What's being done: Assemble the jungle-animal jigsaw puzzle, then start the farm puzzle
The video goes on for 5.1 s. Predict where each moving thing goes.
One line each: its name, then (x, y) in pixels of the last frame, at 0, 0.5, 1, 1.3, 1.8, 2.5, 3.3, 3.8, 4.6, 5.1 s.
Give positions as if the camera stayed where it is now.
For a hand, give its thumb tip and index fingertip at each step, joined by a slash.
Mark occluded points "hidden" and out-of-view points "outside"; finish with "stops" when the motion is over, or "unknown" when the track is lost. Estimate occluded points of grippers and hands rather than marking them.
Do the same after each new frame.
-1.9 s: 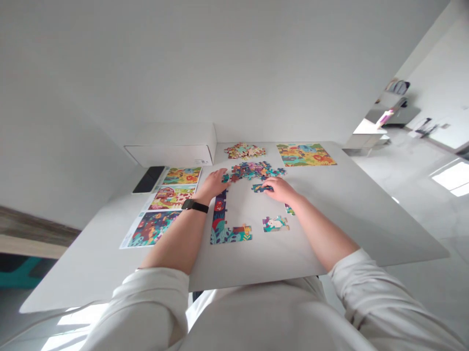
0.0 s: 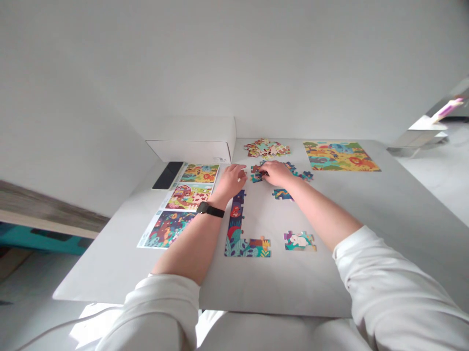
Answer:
teal and purple edge puzzle piece: (256, 176) (257, 179) (260, 181) (265, 190) (278, 222) (279, 233) (276, 241) (280, 244) (281, 246) (283, 247)
white rabbit puzzle section: (300, 241) (300, 241) (300, 241) (300, 241) (300, 241) (300, 241) (298, 241) (297, 241) (306, 248) (300, 246)
left hand: (244, 178)/(246, 169) (255, 187)/(256, 176) (254, 190)/(260, 177) (265, 191)/(263, 188) (273, 219)/(271, 219) (274, 229)/(273, 229) (271, 239)/(272, 236) (276, 251)/(278, 238) stops
right hand: (263, 176)/(258, 173) (259, 178)/(255, 175) (260, 183)/(260, 180) (265, 190)/(266, 188) (277, 222)/(281, 218) (278, 234)/(281, 229) (278, 241)/(279, 238) (289, 237)/(285, 227) (304, 251)/(294, 243) (299, 252)/(289, 249)

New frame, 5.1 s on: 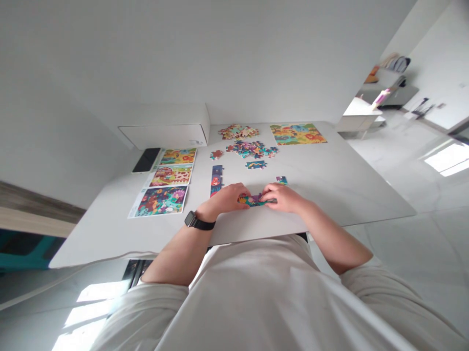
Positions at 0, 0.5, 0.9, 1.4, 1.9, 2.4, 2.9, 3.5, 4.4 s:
left hand: (248, 207)/(250, 199) (249, 206)/(252, 197) (255, 200)/(262, 200) (256, 196)/(259, 193) (232, 142)/(235, 141) (220, 148)/(224, 145) (232, 154)/(236, 149) (234, 156)/(236, 152) (232, 155)/(233, 150)
right hand: (267, 204)/(260, 203) (270, 202)/(262, 199) (280, 200)/(275, 196) (285, 183)/(279, 180) (265, 156)/(260, 149) (268, 142)/(263, 140) (261, 152)/(257, 150) (252, 157)/(248, 153) (247, 161)/(241, 156)

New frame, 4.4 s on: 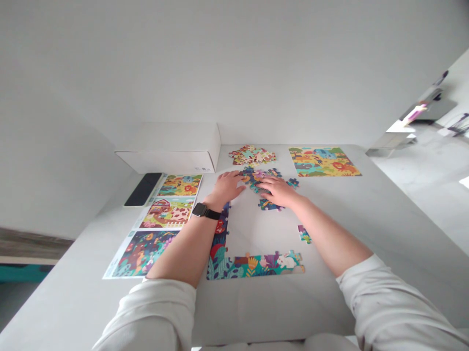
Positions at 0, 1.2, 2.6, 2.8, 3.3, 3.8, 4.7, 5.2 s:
navy and orange puzzle piece: hidden (249, 174) (250, 188) (250, 189) (246, 200) (246, 208) stops
left hand: (244, 186)/(245, 178) (248, 181)/(250, 168) (248, 181)/(248, 183) (247, 182)/(247, 185) (245, 198)/(247, 197) (245, 203)/(243, 203) (249, 203)/(246, 202) (245, 186)/(243, 186)
right hand: (261, 194)/(255, 187) (263, 184)/(260, 177) (259, 194)/(255, 183) (258, 195)/(254, 187) (261, 197)/(257, 193) (266, 210)/(262, 201) (280, 213)/(274, 201) (278, 209)/(274, 200)

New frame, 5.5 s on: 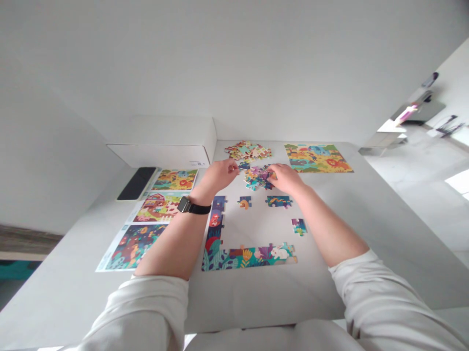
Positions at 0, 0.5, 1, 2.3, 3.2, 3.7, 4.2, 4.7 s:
purple edge puzzle piece: hidden (266, 175) (267, 175) (265, 218) (269, 211) (268, 212) (301, 195) (304, 202)
left hand: (237, 171)/(237, 172) (238, 172)/(239, 170) (241, 173)/(241, 171) (260, 218)/(262, 217) (267, 226)/(260, 221) (265, 220)/(258, 215) (263, 222)/(259, 219) (267, 227)/(266, 225)
right hand: (269, 179)/(266, 173) (268, 180)/(266, 171) (268, 180)/(267, 170) (268, 220)/(270, 216) (272, 218)/(276, 215) (271, 218)/(274, 218) (305, 197)/(305, 198) (304, 194)/(305, 196)

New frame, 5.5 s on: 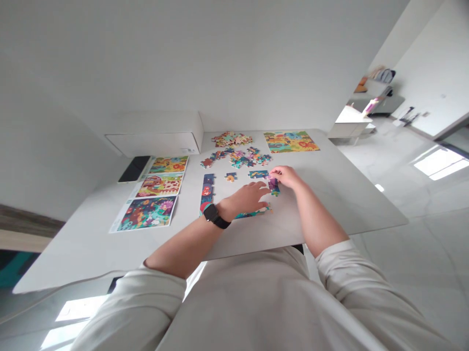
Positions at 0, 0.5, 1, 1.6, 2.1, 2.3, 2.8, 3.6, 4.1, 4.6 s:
left hand: (266, 204)/(271, 194) (275, 205)/(277, 194) (277, 205)/(280, 194) (255, 180)/(258, 167) (240, 181)/(242, 166) (233, 181)/(235, 168) (234, 178)/(236, 168) (216, 142)/(210, 152) (220, 150)/(217, 156) (221, 150)/(219, 156)
right hand: (271, 175)/(269, 175) (274, 182)/(268, 177) (277, 181)/(272, 177) (271, 178)/(269, 176) (266, 180)/(264, 176) (265, 181)/(264, 177) (260, 178)/(264, 178) (270, 149)/(267, 147) (257, 162)/(259, 159) (264, 152)/(265, 153)

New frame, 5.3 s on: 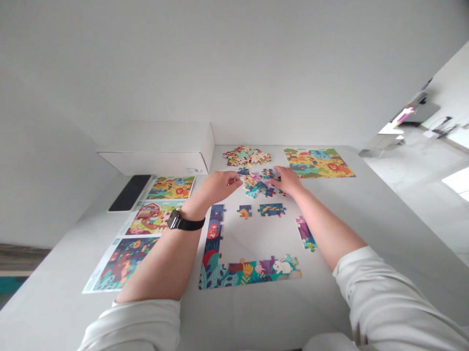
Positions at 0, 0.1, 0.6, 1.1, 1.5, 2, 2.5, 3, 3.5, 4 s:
teal and blue puzzle piece: hidden hidden hidden (282, 179) (289, 190) (266, 209) (265, 198) (267, 196) (266, 195) (263, 205)
left hand: (241, 182)/(238, 187) (242, 183)/(239, 187) (243, 183)/(240, 187) (243, 183)/(241, 187) (246, 187)/(245, 190) (265, 207)/(262, 206) (263, 201)/(258, 198) (219, 173)/(217, 180) (221, 171)/(217, 191) (250, 202)/(249, 202)
right hand: (271, 179)/(272, 169) (269, 181)/(270, 170) (274, 181)/(272, 172) (277, 182)/(274, 173) (291, 198)/(286, 187) (275, 213)/(265, 197) (268, 202)/(270, 199) (270, 197)/(273, 195) (269, 199)/(271, 197) (266, 206)/(265, 203)

